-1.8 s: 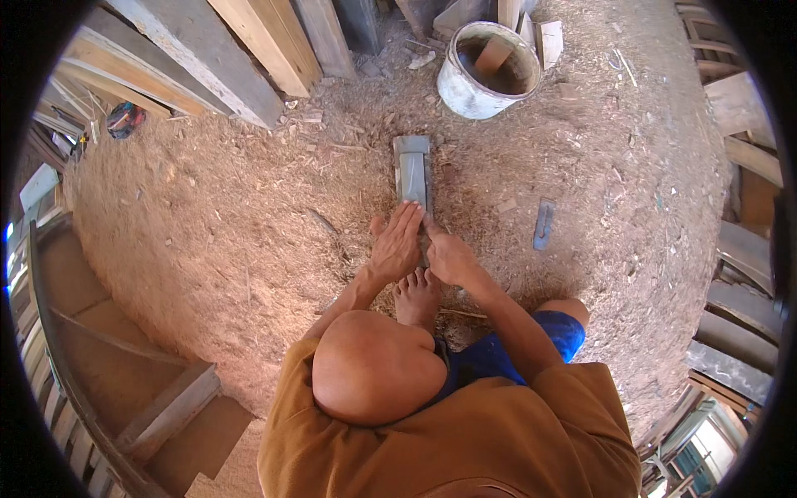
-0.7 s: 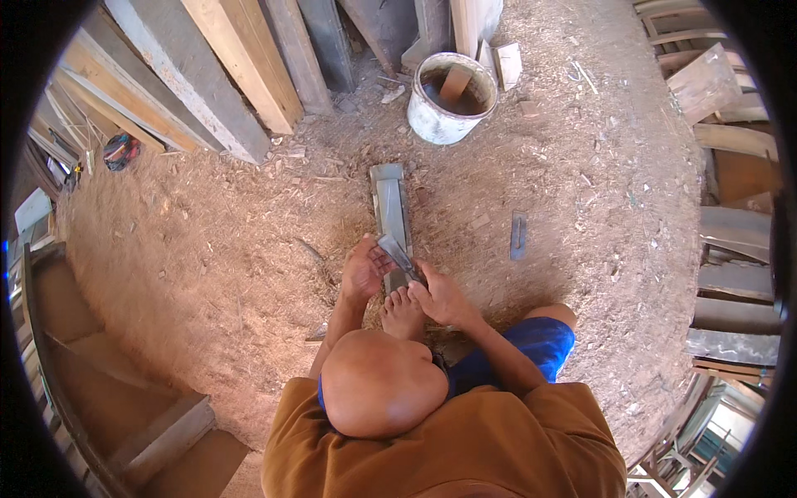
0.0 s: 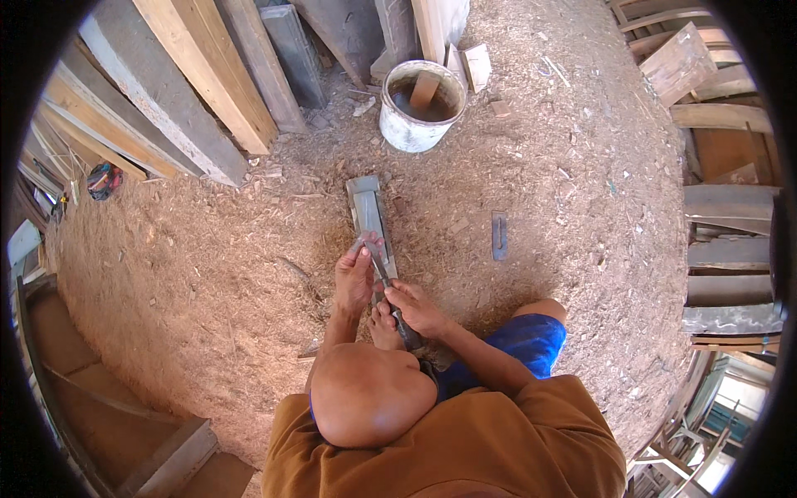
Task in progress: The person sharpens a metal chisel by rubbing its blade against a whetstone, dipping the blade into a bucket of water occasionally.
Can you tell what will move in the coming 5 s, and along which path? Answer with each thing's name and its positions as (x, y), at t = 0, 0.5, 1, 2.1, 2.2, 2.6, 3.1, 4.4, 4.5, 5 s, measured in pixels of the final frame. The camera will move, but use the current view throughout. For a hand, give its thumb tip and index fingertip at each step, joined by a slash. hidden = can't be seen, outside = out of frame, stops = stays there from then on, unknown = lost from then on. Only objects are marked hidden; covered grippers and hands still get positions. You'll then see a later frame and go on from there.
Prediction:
metal chisel with dark handle: (386, 280) (384, 281) (385, 279) (461, 277) (462, 277) (470, 249) (410, 269) stops
left hand: (366, 250)/(369, 235) (366, 251)/(369, 237) (365, 250)/(369, 237) (410, 126)/(407, 127) (415, 127)/(413, 128) (440, 101)/(421, 90) (394, 194)/(365, 168) (386, 229)/(389, 207) stops
right hand: (386, 291)/(376, 293) (385, 291)/(376, 293) (386, 291)/(378, 293) (458, 285)/(455, 287) (458, 284)/(457, 288) (469, 259)/(469, 249) (420, 288)/(418, 274) (413, 283)/(398, 272) stops

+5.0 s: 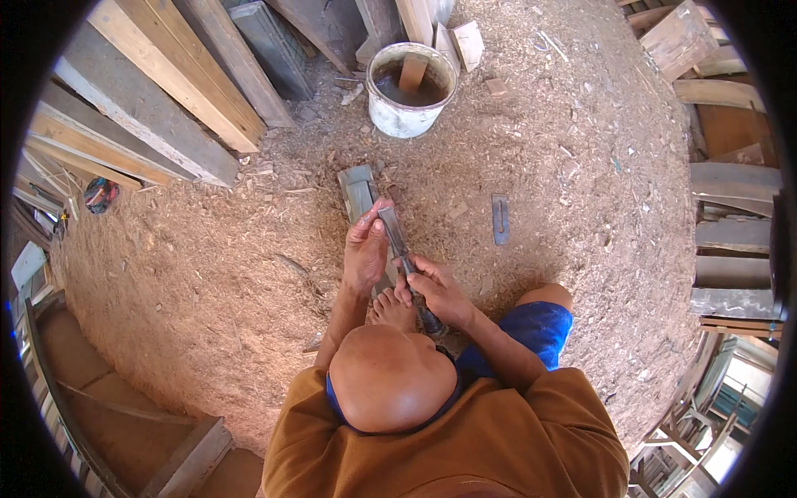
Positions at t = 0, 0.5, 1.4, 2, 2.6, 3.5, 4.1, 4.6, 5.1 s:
metal chisel with dark handle: (406, 261) (405, 263) (401, 271) (387, 242) (392, 277) (384, 247) (394, 281) (395, 280) (393, 271)
left hand: (376, 224)/(378, 201) (375, 224)/(381, 203) (375, 234)/(374, 211) (375, 239)/(374, 211) (385, 269)/(386, 254) (382, 251)/(385, 228) (389, 262)/(390, 246) stops
right hand: (409, 277)/(395, 267) (409, 277)/(394, 267) (409, 289)/(396, 272) (392, 259)/(387, 226) (395, 293)/(397, 252) (389, 263)/(389, 225) (405, 301)/(404, 267) (402, 289)/(401, 257) (394, 282)/(397, 240)

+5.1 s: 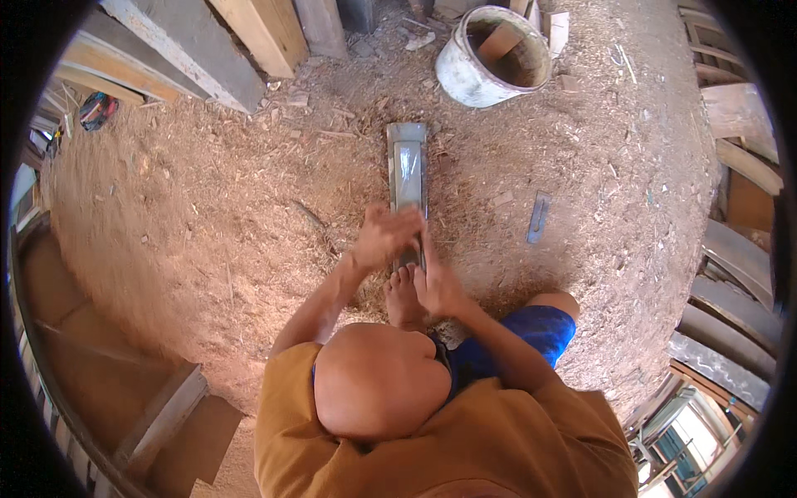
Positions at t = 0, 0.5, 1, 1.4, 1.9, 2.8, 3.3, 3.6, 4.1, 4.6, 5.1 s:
metal chisel with dark handle: (418, 245) (416, 249) (417, 245) (419, 251) (419, 255) (418, 227) (419, 230) (417, 174) (415, 184) (409, 178) (413, 174)
left hand: (417, 233)/(420, 212) (413, 240)/(416, 220) (416, 237)/(418, 222) (416, 239)/(419, 215) (419, 242)/(419, 222) (412, 221)/(412, 198) (411, 224)/(420, 206) (411, 172)/(417, 155) (409, 180)/(419, 156) (404, 177)/(407, 152) (402, 176)/(414, 154)
right hand: (419, 259)/(432, 214) (424, 254)/(427, 218) (423, 251)/(423, 213) (424, 257)/(427, 218) (423, 271)/(428, 229) (419, 239)/(421, 207) (422, 248)/(426, 209) (412, 189)/(418, 159) (417, 201)/(419, 169) (411, 197)/(412, 169) (410, 186)/(416, 157)

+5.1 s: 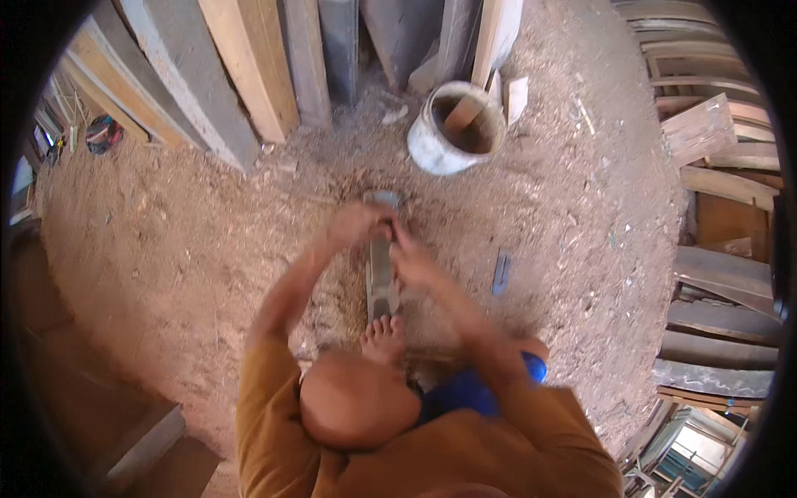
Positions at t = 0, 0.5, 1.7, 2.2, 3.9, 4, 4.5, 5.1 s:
metal chisel with dark handle: (392, 237) (393, 240) (396, 291) (396, 302) (392, 251) (390, 242) (393, 247) (397, 252)
left hand: (383, 238)/(394, 219) (389, 235)/(395, 219) (395, 291)/(391, 268) (399, 295)/(388, 277) (391, 250)/(390, 226) (389, 241)/(389, 217) (391, 244)/(391, 222) (391, 251)/(389, 229)
right hand: (389, 247)/(396, 221) (392, 254)/(397, 226) (399, 310)/(399, 280) (397, 315)/(401, 285) (394, 276)/(398, 248) (394, 266)/(397, 240) (395, 265)/(397, 239) (402, 272)/(401, 245)

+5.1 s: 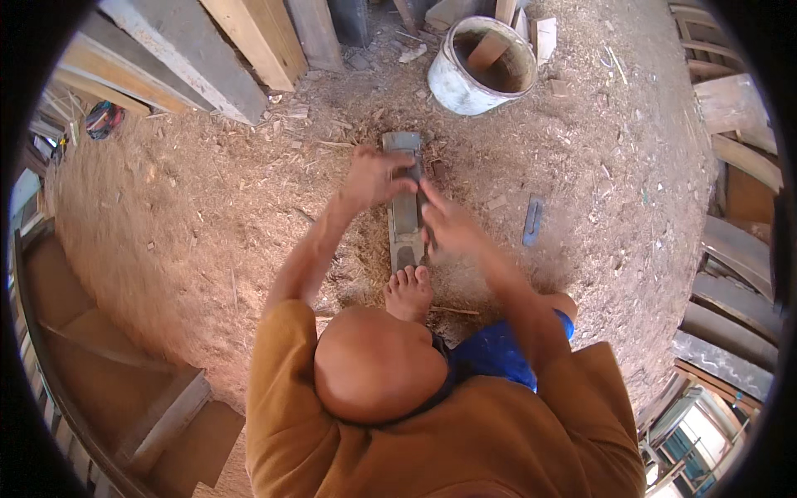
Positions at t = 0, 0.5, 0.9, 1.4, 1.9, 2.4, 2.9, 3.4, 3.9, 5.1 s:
metal chisel with dark handle: (421, 197) (419, 200) (420, 180) (421, 173) (418, 221) (424, 225) (419, 188) (420, 211) (420, 225) (422, 242)
left hand: (414, 196)/(411, 172) (414, 200)/(413, 175) (413, 181)/(410, 156) (419, 166)/(420, 139) (417, 196)/(425, 197) (388, 186)/(396, 187) (415, 196)/(416, 160) (414, 225)/(416, 188) (412, 240)/(413, 206) (388, 205)/(398, 211)
right hand: (426, 219)/(424, 189) (425, 221)/(423, 191) (421, 202)/(421, 176) (425, 198)/(428, 167) (429, 244)/(440, 218) (439, 252)/(437, 213) (428, 201)/(428, 168) (430, 227)/(429, 192) (431, 246)/(427, 209) (431, 262)/(438, 233)

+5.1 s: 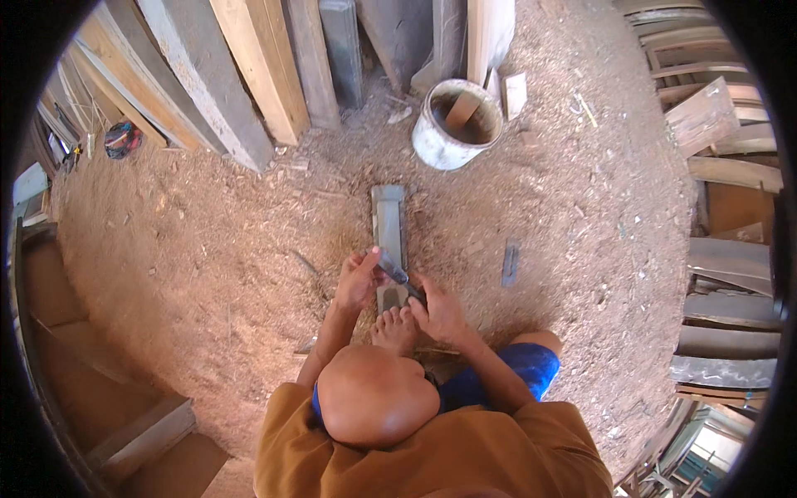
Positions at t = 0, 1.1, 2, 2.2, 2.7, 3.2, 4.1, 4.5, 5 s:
metal chisel with dark handle: (406, 283) (413, 288) (414, 288) (414, 289) (414, 288) (420, 283) (430, 303) (428, 305) (432, 282)
left hand: (376, 248)/(385, 255) (400, 253)/(404, 239) (398, 254)/(405, 237) (397, 256)/(403, 238) (397, 257)/(400, 240) (385, 260)/(389, 259) (372, 288)/(413, 287) (372, 288)/(411, 294) (409, 272)/(417, 267)
right hand: (414, 301)/(420, 274) (412, 300)/(403, 299) (416, 303)/(411, 306) (414, 304)/(410, 307) (416, 304)/(411, 305) (437, 306)/(442, 285) (448, 313)/(448, 301) (446, 315)/(448, 302) (450, 300)/(454, 288)

